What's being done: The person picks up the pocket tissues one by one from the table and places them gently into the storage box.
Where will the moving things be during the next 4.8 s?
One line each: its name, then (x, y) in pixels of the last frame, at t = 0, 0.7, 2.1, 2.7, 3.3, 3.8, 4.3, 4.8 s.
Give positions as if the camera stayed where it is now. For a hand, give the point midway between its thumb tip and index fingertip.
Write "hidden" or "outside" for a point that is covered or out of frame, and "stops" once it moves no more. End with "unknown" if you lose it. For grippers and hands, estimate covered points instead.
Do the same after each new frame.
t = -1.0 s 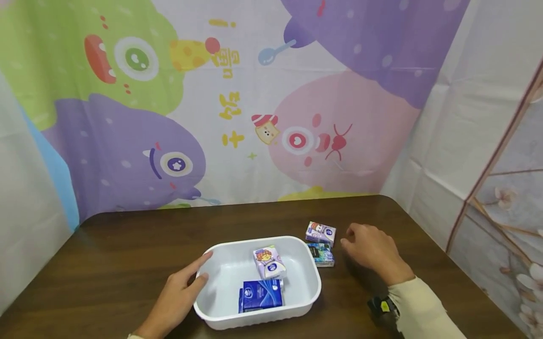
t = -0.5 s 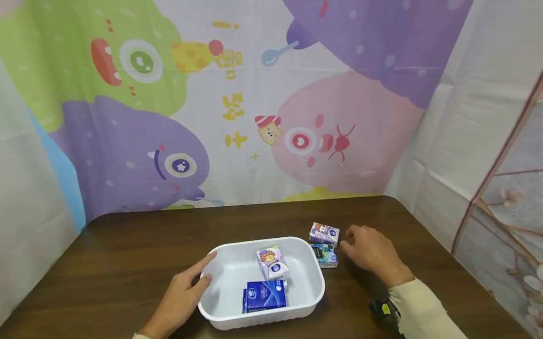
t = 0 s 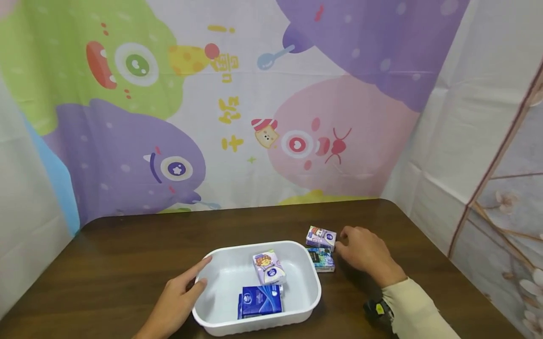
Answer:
right hand: (333, 238) (329, 238) (324, 240) (322, 235) (321, 236) (323, 238) (322, 237) (327, 237)

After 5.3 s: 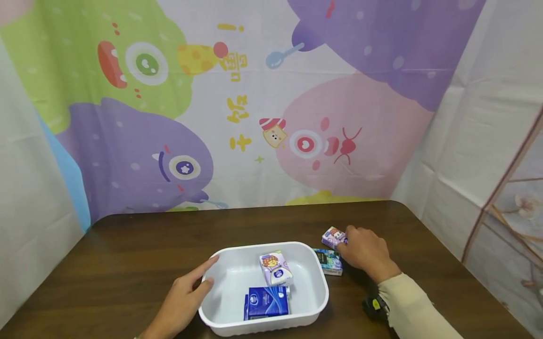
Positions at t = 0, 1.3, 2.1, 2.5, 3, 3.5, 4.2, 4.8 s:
purple tissue pack with white cartoon face: (336, 238) (341, 240) (340, 238) (341, 237) (339, 234) (336, 233) (328, 234) (323, 237)
right hand: (339, 239) (341, 240) (341, 238) (341, 235) (339, 231) (335, 229) (328, 230) (322, 232)

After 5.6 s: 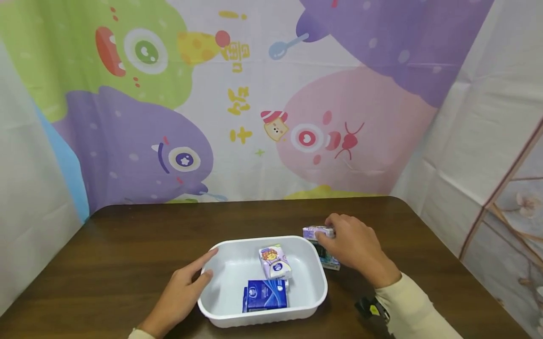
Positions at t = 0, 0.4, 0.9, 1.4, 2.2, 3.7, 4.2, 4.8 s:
purple tissue pack with white cartoon face: (318, 233) (317, 231) (312, 234) (310, 235) (300, 248) (296, 257) (299, 258) (302, 261)
right hand: (317, 227) (316, 227) (311, 229) (309, 230) (298, 240) (295, 251) (296, 253) (301, 256)

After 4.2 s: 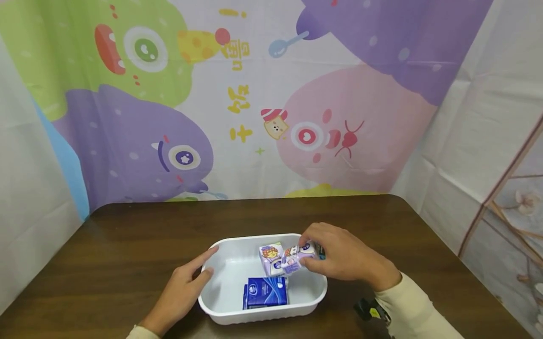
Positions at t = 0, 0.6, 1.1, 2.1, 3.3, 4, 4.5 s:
right hand: (297, 251) (301, 254) (300, 250) (298, 246) (298, 253) (295, 260) (296, 263)

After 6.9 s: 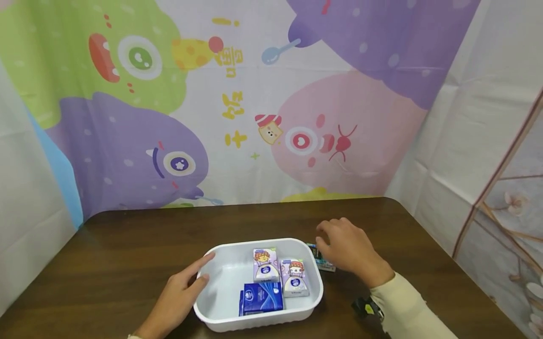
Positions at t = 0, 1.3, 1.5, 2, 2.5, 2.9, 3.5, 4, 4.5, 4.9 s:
green and blue tissue pack: (322, 258) (322, 258) (322, 258) (321, 258) (321, 258) (320, 253) (321, 256) (320, 255) (318, 251) (318, 248)
right hand: (313, 233) (323, 239) (323, 240) (315, 245) (314, 247) (314, 256) (319, 261) (314, 256) (309, 253) (308, 249)

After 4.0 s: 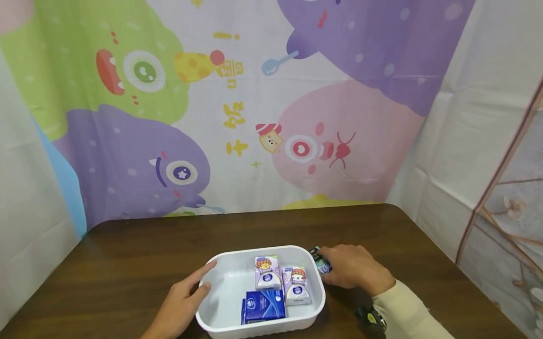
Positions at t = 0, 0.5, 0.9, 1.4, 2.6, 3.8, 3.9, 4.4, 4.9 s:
green and blue tissue pack: (322, 261) (320, 257) (320, 254) (319, 253) (318, 251) (316, 249) stops
right hand: (316, 262) (311, 259) (310, 255) (313, 252) (315, 247) (317, 244) stops

